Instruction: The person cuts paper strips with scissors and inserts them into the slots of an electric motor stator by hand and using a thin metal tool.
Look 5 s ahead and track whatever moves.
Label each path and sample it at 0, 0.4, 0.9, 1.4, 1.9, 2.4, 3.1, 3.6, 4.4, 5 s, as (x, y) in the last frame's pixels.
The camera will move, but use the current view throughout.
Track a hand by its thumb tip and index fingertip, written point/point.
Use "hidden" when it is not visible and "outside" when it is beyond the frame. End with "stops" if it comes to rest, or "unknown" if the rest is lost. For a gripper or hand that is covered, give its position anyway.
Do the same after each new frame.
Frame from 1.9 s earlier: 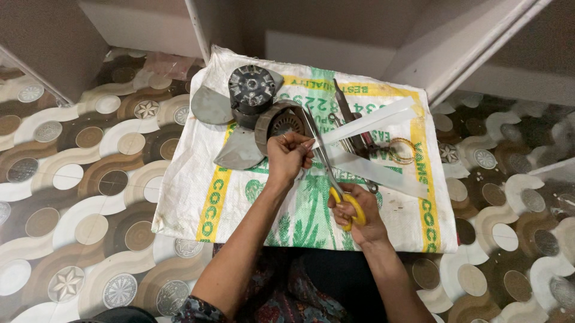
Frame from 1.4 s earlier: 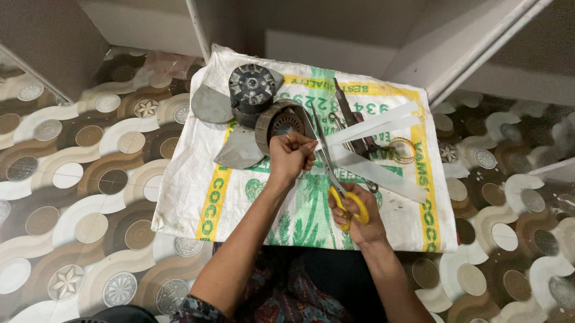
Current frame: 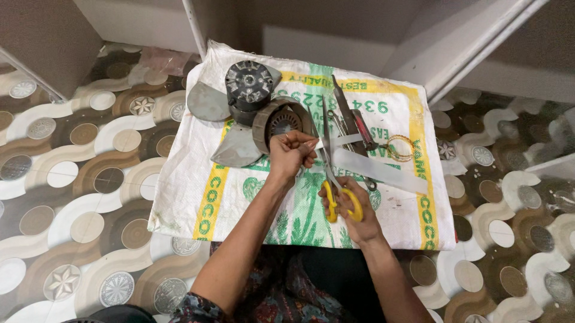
yellow-handled scissors: (330, 172) (330, 171) (329, 168) (329, 167) (329, 171) (323, 160) (327, 167) stops
narrow white paper strip: (343, 140) (342, 136) (370, 127) (371, 121) (360, 124) (349, 110) (353, 115) (357, 118) (366, 116) (361, 115)
left hand: (313, 142)/(315, 142) (315, 143)/(316, 144) (315, 143)/(316, 143) (312, 142)/(314, 141) (312, 143)/(314, 143) (306, 130)/(308, 130) (309, 133)/(312, 133) stops
right hand: (337, 202)/(331, 187) (351, 190)/(335, 183) (343, 200)/(336, 183) (346, 193)/(336, 182) (364, 193)/(335, 186) (331, 181)/(329, 180) (342, 194)/(324, 190) (344, 195)/(324, 190) (339, 200)/(325, 189) (339, 202)/(326, 193)

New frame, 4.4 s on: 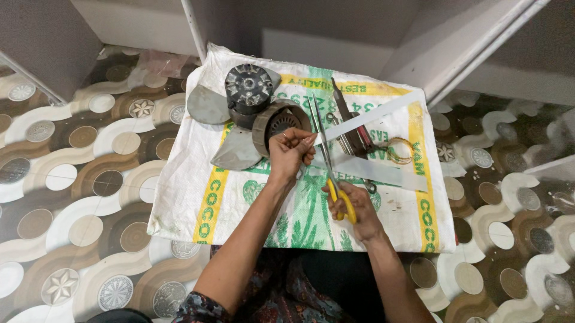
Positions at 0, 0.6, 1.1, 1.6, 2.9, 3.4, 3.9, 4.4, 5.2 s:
yellow-handled scissors: (328, 168) (329, 169) (330, 170) (332, 169) (335, 165) (332, 152) (328, 161) stops
narrow white paper strip: (367, 118) (362, 117) (370, 119) (381, 126) (383, 150) (383, 150) (389, 143) (393, 150) (315, 130)
left hand: (312, 138)/(313, 137) (311, 136)/(313, 137) (314, 138)/(316, 139) (319, 141)/(320, 142) (311, 147)/(312, 148) (299, 172)/(304, 159) (292, 174)/(296, 166) (298, 161)/(295, 157) (302, 143)/(303, 145)
right hand: (339, 201)/(325, 190) (339, 203)/(326, 194) (336, 203)/(326, 195) (338, 205)/(327, 193) (335, 184)/(328, 191) (325, 181)/(346, 170) (343, 147)/(352, 137) (351, 165)/(356, 159) (314, 143)/(319, 134)

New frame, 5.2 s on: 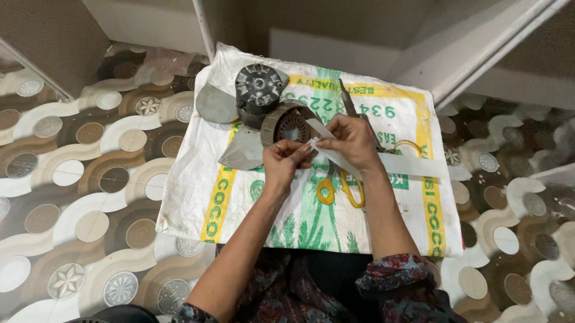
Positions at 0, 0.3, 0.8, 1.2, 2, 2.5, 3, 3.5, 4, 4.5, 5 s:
narrow white paper strip: (323, 132) (323, 131) (330, 135) (327, 138) (318, 144) (318, 147) (321, 151) (322, 152) (323, 150) (321, 148) (354, 137)
left hand: (307, 144)/(308, 146) (305, 140)/(309, 144) (304, 142)/(308, 148) (298, 137)/(302, 141) (300, 136)/(303, 140) (302, 140)/(304, 134) (304, 145)/(307, 136) (304, 148)/(310, 142) (299, 150)/(305, 143) (306, 154)/(305, 141) (303, 150)/(303, 138)
right hand: (319, 144)/(325, 135) (315, 144)/(319, 138) (314, 140)/(316, 139) (333, 138)/(329, 142) (322, 146)/(325, 143) (320, 148)/(322, 149) (325, 147)/(327, 146) (323, 148)/(326, 147) (320, 145)/(323, 146) (319, 146)/(325, 146) (325, 145)/(321, 154)

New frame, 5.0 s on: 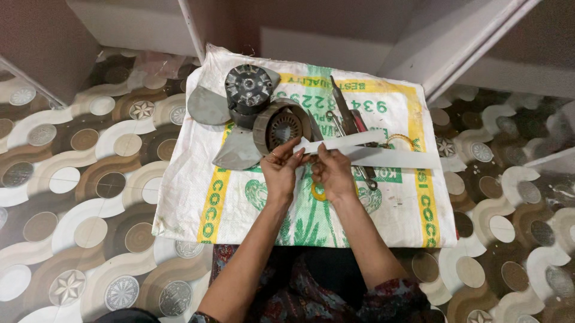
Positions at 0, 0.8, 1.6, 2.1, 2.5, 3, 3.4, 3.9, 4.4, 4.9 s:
narrow white paper strip: (346, 141) (355, 127) (354, 125) (351, 128) (358, 136) (358, 136) (355, 135) (354, 134) stops
left hand: (300, 152)/(299, 140) (302, 154)/(303, 149) (302, 151)/(304, 152) (301, 150)/(304, 154) (298, 150)/(297, 143) (310, 150)/(309, 153) stops
right hand: (322, 147)/(318, 155) (324, 135)/(321, 137) (320, 139)/(319, 140) (319, 143)/(318, 144) (326, 142)/(324, 144) (324, 145)/(325, 144) (322, 146)/(322, 145) stops

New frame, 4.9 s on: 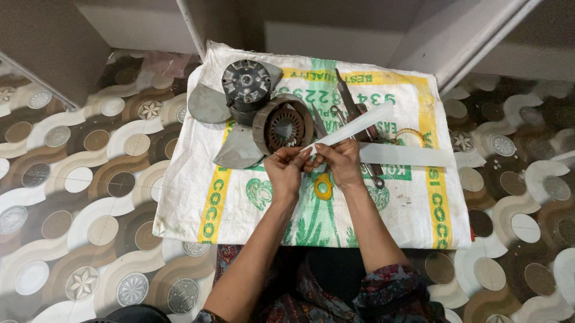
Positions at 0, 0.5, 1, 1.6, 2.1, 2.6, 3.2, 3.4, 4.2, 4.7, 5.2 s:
yellow-handled scissors: (326, 169) (326, 169) (326, 169) (326, 169) (326, 169) (327, 164) (330, 167) (343, 174) (318, 179) (315, 186) (320, 183)
narrow white paper strip: (351, 128) (350, 128) (349, 128) (352, 128) (350, 127) (333, 124) (329, 118) (330, 114) (338, 122) (337, 130) (342, 129)
left hand: (307, 150)/(307, 150) (307, 149)/(307, 150) (307, 149)/(307, 149) (307, 150)/(309, 149) (306, 152)/(308, 152) (300, 143)/(299, 146) (296, 141)/(296, 141) (296, 138)/(297, 140) (304, 138)/(305, 141) stops
right hand: (319, 146)/(318, 145) (321, 147)/(314, 140) (318, 148)/(316, 146) (319, 147)/(318, 146) (316, 150)/(313, 149) (321, 182)/(342, 171) (339, 186)/(346, 172) (359, 201)/(364, 180) (375, 197)/(341, 183) (344, 199)/(330, 198) (350, 198)/(332, 195)

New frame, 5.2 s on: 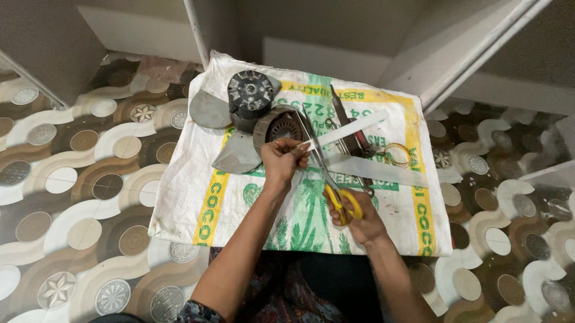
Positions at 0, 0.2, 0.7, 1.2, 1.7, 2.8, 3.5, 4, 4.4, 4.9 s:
yellow-handled scissors: (326, 175) (326, 176) (324, 180) (328, 177) (325, 179) (331, 174) (339, 152) (331, 161) stops
narrow white paper strip: (342, 132) (345, 133) (343, 131) (345, 132) (343, 132) (336, 124) (336, 124) (340, 126) (328, 125) (340, 134)
left hand: (306, 144)/(305, 146) (307, 144)/(306, 147) (304, 141)/(302, 145) (303, 143)/(301, 146) (305, 143)/(303, 147) (309, 152)/(310, 152) (298, 172)/(294, 173) (299, 178)/(296, 173) (296, 168)/(292, 167) (309, 164)/(309, 165)
right hand: (345, 198)/(328, 195) (345, 198)/(325, 196) (348, 199)/(322, 202) (350, 197)/(325, 199) (344, 199)/(324, 200) (335, 206)/(329, 197) (329, 185)/(350, 176) (334, 134)/(345, 135) (327, 119)/(331, 122) (349, 122)/(348, 125)

